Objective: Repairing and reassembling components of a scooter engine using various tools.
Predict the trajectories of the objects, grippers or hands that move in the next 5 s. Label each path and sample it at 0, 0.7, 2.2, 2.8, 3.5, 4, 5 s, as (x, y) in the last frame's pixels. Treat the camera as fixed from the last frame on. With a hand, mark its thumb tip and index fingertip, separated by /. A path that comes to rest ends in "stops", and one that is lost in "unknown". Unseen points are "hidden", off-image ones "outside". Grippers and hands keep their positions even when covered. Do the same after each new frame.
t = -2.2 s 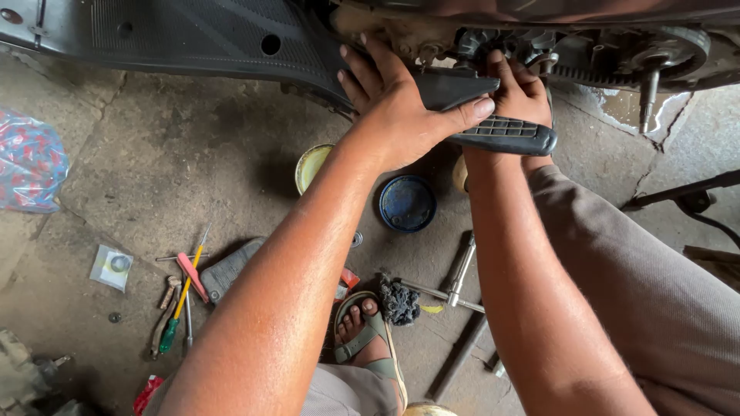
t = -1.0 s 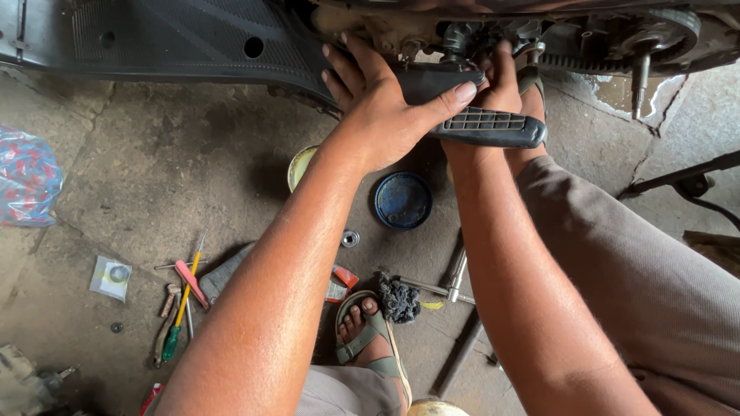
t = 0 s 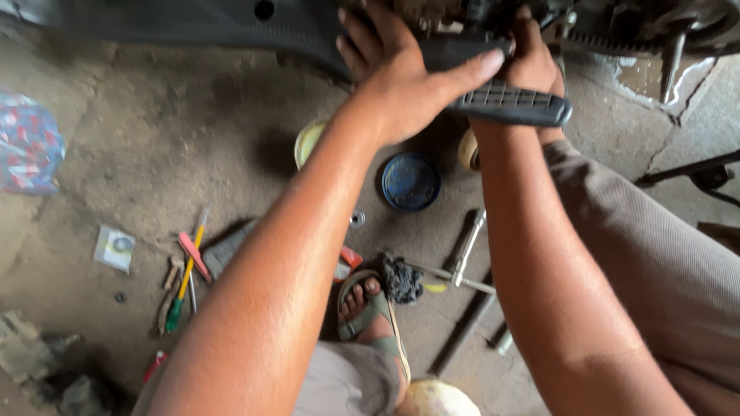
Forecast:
steel sliding T-handle socket wrench: (461, 269) (445, 304) (460, 301) (467, 299) (509, 154) (477, 169) (421, 143)
left hand: (493, 65)/outside (406, 239)/(361, 194) (415, 260)/(399, 251) (375, 212)/(371, 222) (406, 193)/(409, 198) (382, 143)/(397, 144) (446, 143)/(435, 156)
right hand: (519, 21)/(499, 26) (416, 227)/(404, 230) (420, 269)/(425, 258) (437, 273)/(447, 285) (479, 145)/(482, 142) (499, 138)/(461, 134) (443, 154)/(453, 160)

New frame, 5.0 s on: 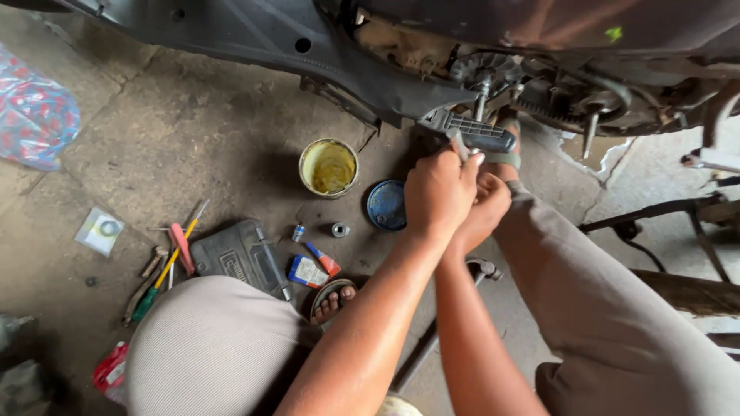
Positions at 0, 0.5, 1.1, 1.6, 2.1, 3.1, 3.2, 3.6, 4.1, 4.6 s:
steel sliding T-handle socket wrench: (465, 148) (470, 161) (468, 142) (472, 169) (457, 152) (464, 164) (462, 160) (473, 171) (469, 181) (462, 179)
left hand: (480, 154)/(467, 166) (438, 133)/(391, 131) (474, 144)/(463, 146) (428, 147)/(419, 156) (449, 144)/(437, 150) (427, 126)/(427, 133) (465, 139)/(440, 146) (456, 157)/(452, 174) (386, 145)/(391, 142) (369, 139)/(379, 153)
right hand: (468, 171)/(472, 180) (483, 146)/(465, 142) (453, 152)/(452, 163) (482, 159)/(463, 162) (488, 150)/(455, 149) (458, 174)/(477, 180) (446, 178)/(469, 179) (457, 155)/(452, 159) (471, 164)/(460, 166) (473, 186)/(498, 187)

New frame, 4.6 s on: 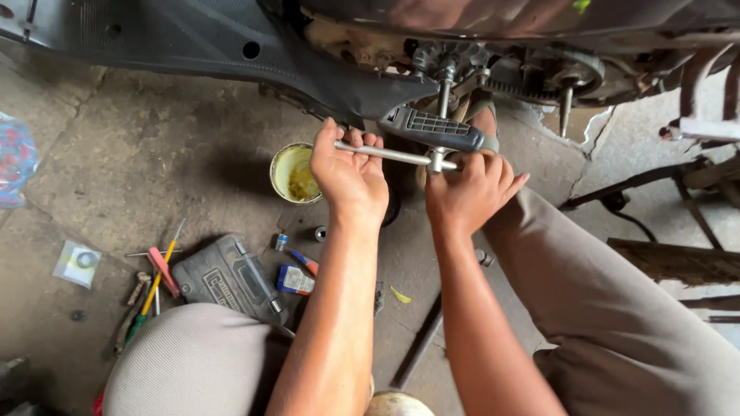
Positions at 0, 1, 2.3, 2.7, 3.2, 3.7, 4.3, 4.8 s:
steel sliding T-handle socket wrench: (438, 154) (453, 153) (466, 164) (465, 165) (469, 164) (484, 162) (481, 152) (481, 131)
left hand: (327, 123)/(340, 137) (646, 201)/(607, 171) (364, 126)/(378, 148) (367, 117)/(382, 148) (419, 103)/(435, 138) (485, 85)/(476, 114) (586, 158)/(545, 128) (649, 179)/(588, 130)
right hand: (452, 159)/(481, 156) (437, 136)/(435, 155) (501, 174)/(507, 180) (487, 170)/(495, 185) (456, 171)/(464, 179) (461, 160)/(468, 172) (452, 168)/(459, 172) (450, 189)/(456, 187)

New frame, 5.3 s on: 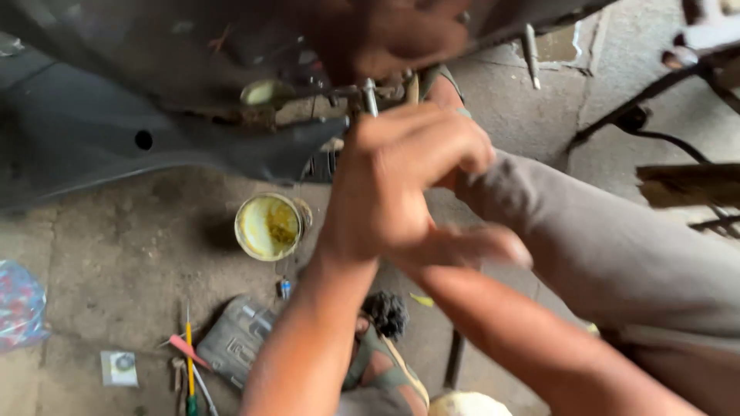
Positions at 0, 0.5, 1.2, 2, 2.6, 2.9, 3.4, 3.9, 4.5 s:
steel sliding T-handle socket wrench: (382, 150) (416, 233) (395, 290) (368, 300) (428, 297) (448, 312) (564, 377) outside (483, 321)
left hand: (522, 255)/(463, 176) (333, 263)/(344, 255) (400, 272)/(403, 281) (360, 270)/(379, 275) (397, 267)/(434, 246) (433, 277)/(454, 266) (574, 314)/(560, 327) unknown
right hand: (373, 173)/(383, 160) (406, 252)/(400, 233) (384, 112)/(402, 80) (397, 238)/(419, 230) (509, 330)/(536, 294) (503, 343)/(531, 308) outside outside (608, 402)/(662, 386)

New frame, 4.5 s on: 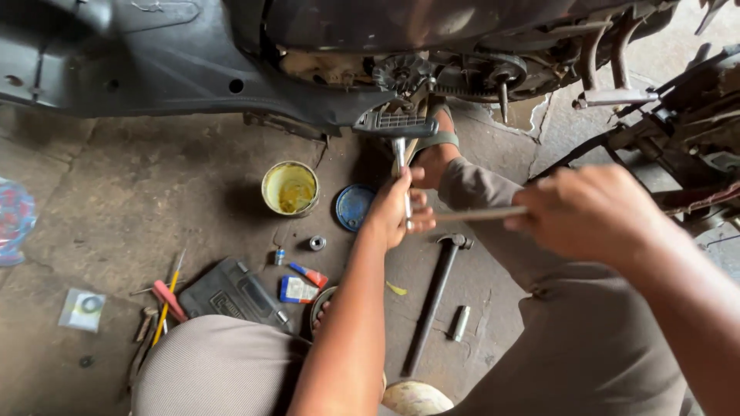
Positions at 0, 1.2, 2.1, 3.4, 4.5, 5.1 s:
steel sliding T-handle socket wrench: (445, 215) (431, 163) (429, 161) (429, 153) (422, 160) (427, 176)
left hand: (407, 167)/(423, 179) (376, 133)/(390, 120) (371, 122)/(381, 130) (393, 129)/(403, 125) (367, 130)/(372, 134) (370, 127)/(385, 133)
right hand: (515, 224)/(542, 224) (498, 158)/(525, 156) (479, 139)/(512, 156) (463, 139)/(489, 137) (489, 155)/(528, 146) (500, 174)/(508, 171)

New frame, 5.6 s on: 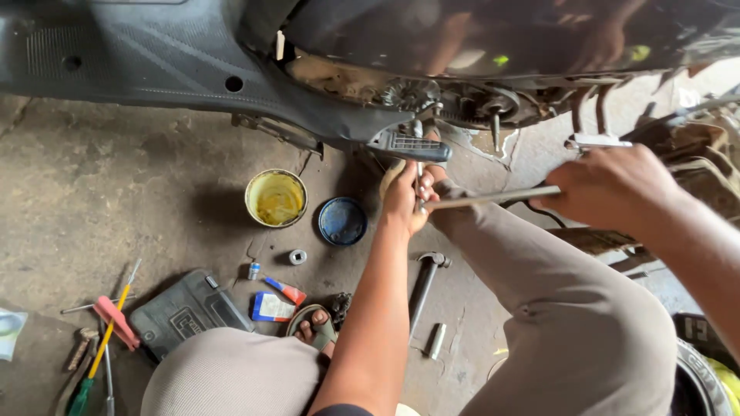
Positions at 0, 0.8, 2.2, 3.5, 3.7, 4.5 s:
left hand: (411, 161)/(424, 169) (402, 147)/(424, 146) (413, 153)/(418, 156) (433, 173)/(429, 162) (429, 163)/(437, 177) (422, 169)/(425, 162)
right hand: (534, 203)/(566, 199) (544, 199)/(573, 202) (508, 197)/(543, 183) (527, 179)/(539, 188) (507, 196)/(545, 190) (532, 222)/(555, 221)

